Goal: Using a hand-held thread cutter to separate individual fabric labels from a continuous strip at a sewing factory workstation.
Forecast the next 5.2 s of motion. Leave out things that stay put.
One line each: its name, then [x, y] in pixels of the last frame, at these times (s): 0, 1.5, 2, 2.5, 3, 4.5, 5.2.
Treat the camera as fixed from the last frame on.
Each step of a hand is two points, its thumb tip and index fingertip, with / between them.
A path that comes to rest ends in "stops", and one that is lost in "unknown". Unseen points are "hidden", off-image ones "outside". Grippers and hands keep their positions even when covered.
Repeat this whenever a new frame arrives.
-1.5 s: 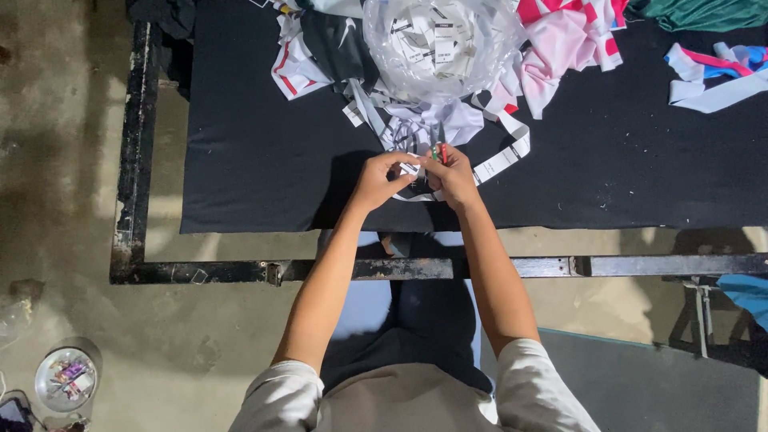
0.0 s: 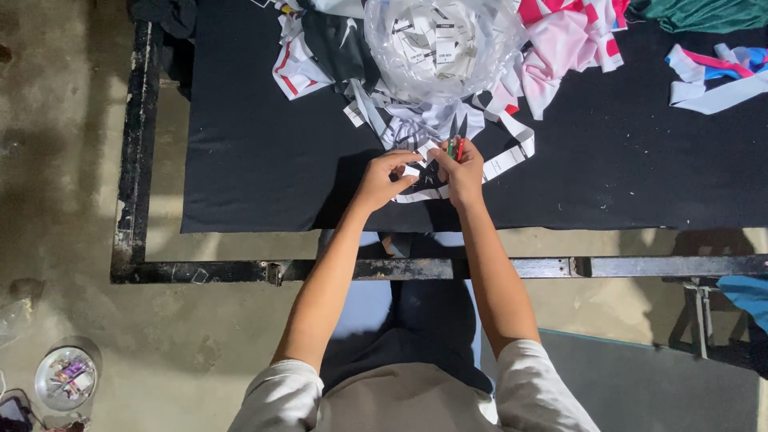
red and green thread cutter: [455, 142] [417, 176] [400, 183] [435, 167] [425, 170] [428, 159] [410, 180]
white printed label strip: [492, 167] [475, 177] [459, 173] [473, 168] [471, 170] [474, 167] [430, 168]
left hand: [416, 177]/[422, 157] [399, 165]/[399, 151] [337, 139]/[334, 133] [376, 141]/[368, 133] [406, 162]/[403, 158] [399, 153]/[399, 149] [340, 137]/[339, 136]
right hand: [430, 149]/[443, 146] [399, 183]/[404, 176] [408, 192]/[400, 177] [420, 167]/[426, 155] [408, 178]/[416, 172] [417, 163]/[420, 167] [396, 191]/[404, 186]

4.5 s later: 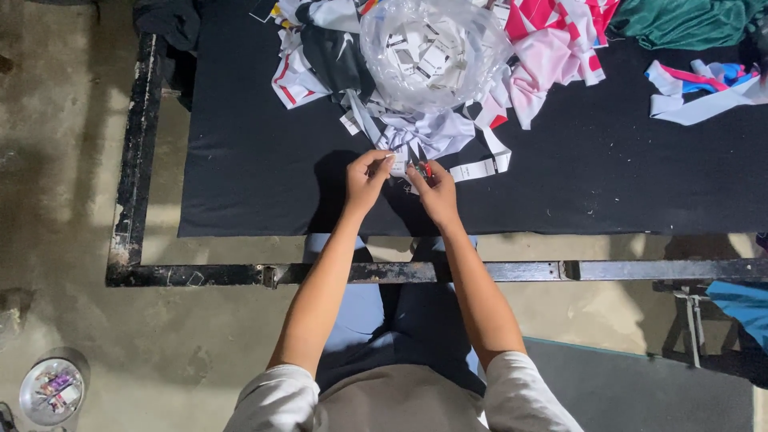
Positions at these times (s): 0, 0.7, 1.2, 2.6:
red and green thread cutter: [421, 164] [404, 184] [404, 183] [440, 165]
white printed label strip: [466, 172] [423, 173] [388, 185] [411, 168]
left hand: [393, 157]/[394, 153] [336, 143]/[335, 142] [319, 146]/[319, 144] [388, 160]/[393, 156]
right hand: [411, 168]/[414, 172] [391, 194]/[398, 189] [399, 193]/[402, 187] [429, 166]/[434, 168]

